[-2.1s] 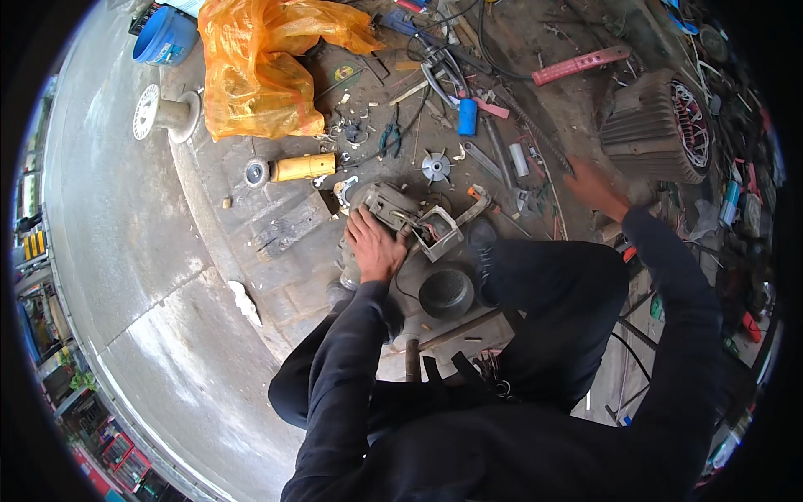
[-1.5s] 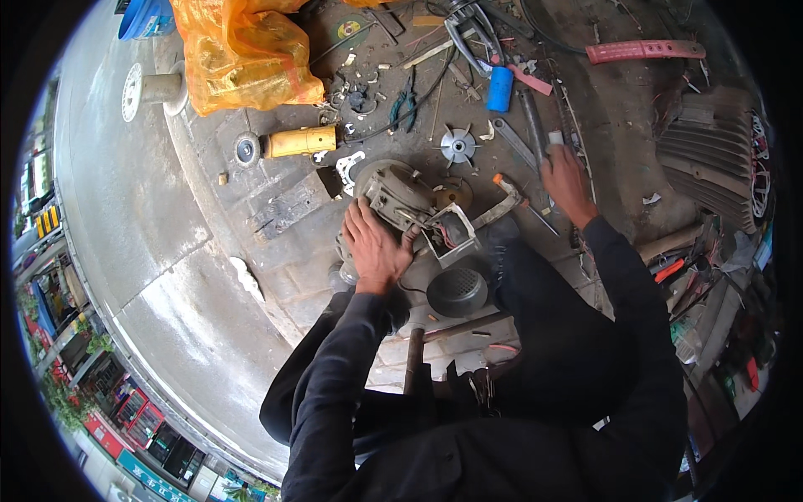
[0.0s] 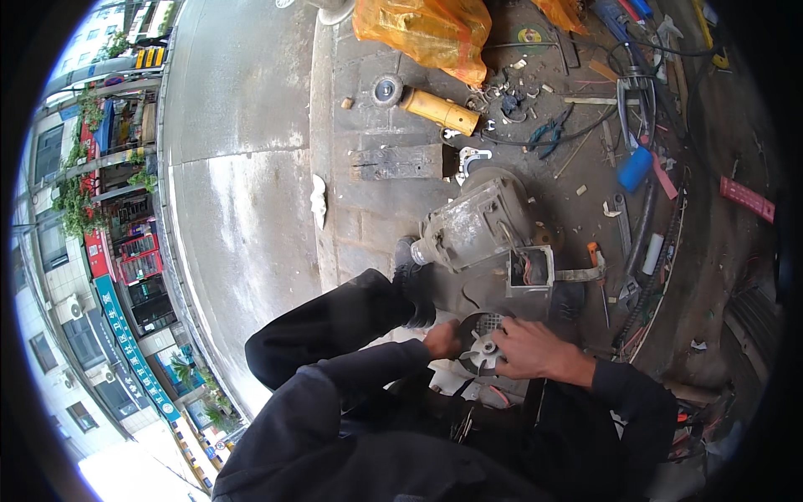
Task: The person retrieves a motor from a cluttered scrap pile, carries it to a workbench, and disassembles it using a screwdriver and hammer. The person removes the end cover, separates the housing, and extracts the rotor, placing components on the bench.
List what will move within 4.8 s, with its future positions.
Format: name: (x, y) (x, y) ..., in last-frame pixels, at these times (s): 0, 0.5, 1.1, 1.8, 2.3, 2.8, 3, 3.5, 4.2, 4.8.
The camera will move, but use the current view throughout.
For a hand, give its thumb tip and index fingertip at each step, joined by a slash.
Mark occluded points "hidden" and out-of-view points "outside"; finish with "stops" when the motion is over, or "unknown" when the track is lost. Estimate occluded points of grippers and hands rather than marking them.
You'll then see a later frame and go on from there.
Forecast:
grey electric motor with terminal box: (477, 227) (477, 227) (477, 227) (478, 226) (480, 216) (482, 195) (478, 189) (473, 193) (463, 184) (477, 189)
round dark metal fan cover: (482, 336) (431, 333) (331, 134) (352, 124) stops
small grey fan impeller: (484, 350) (440, 324) (335, 132) (354, 123) stops
left hand: (457, 341)/(456, 330) (396, 325)/(401, 311) (327, 162)/(331, 159) (437, 200)/(441, 199) (449, 210)/(472, 215) (445, 205)/(469, 199) (444, 206)/(468, 202) (442, 188)/(463, 183) (443, 182)/(464, 171) (423, 200)/(425, 182)
right hand: (500, 359)/(502, 339) (496, 331)/(493, 315) (528, 327)/(529, 323) (535, 269)/(517, 266) (568, 227)/(549, 222) (549, 164)/(541, 158) (544, 166)/(545, 156) (498, 253)/(518, 245) (490, 228)/(508, 230) (447, 239)/(478, 192)

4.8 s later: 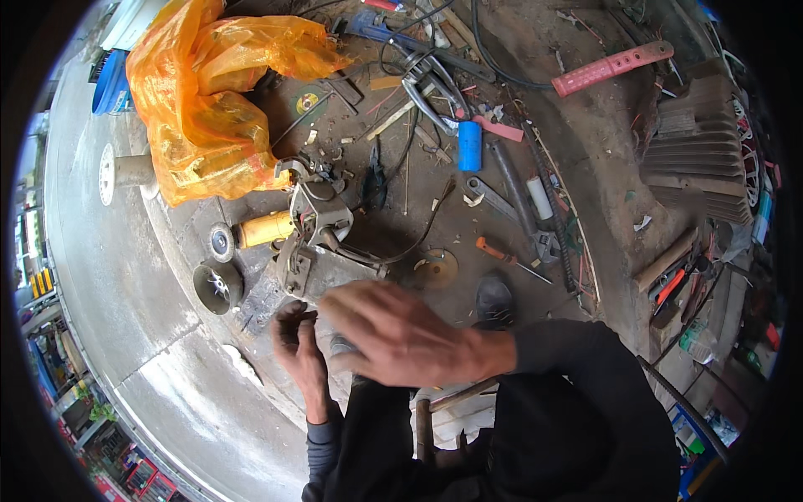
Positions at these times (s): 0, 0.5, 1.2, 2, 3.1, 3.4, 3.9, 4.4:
left hand: (306, 325)/(298, 309) (337, 260)/(354, 235) (258, 305)/(254, 276) (269, 295)/(266, 274) (363, 329)/(366, 332) (386, 328)/(387, 327) (468, 206)/(488, 204) (358, 249)/(303, 197)
right hand: (335, 362)/(328, 306) (346, 270)/(345, 211) (420, 176)/(423, 169) (402, 178)/(404, 174) (454, 205)/(457, 206) (541, 250)/(540, 246) (650, 354)/(678, 261) (218, 428)/(206, 292)

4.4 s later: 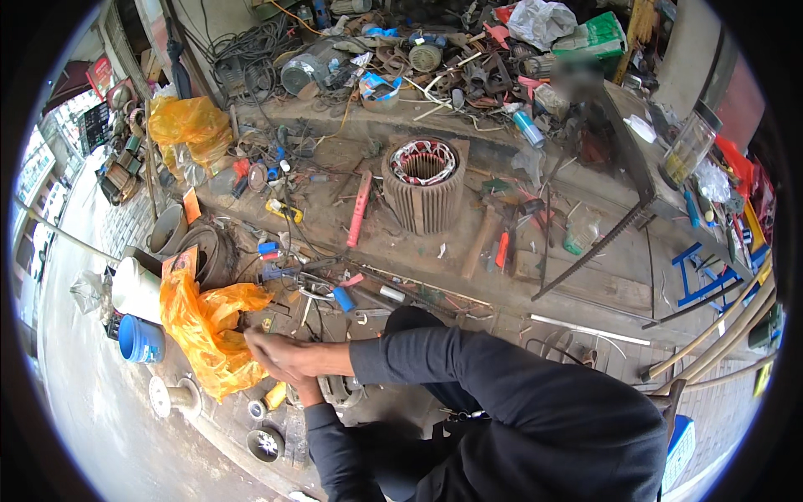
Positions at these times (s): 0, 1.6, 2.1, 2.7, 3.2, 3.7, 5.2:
left hand: (291, 338)/(271, 332) (282, 366)/(273, 362) (283, 359)/(275, 355) (338, 349)/(332, 341) (372, 315)/(371, 311) (386, 157)/(384, 169) (389, 172)/(393, 187)
right hand: (255, 331)/(253, 339) (493, 265)/(498, 266) (471, 208)/(474, 212) (485, 141)/(481, 153) (485, 170)/(485, 186) (474, 180)/(473, 187) (472, 192)/(464, 199)

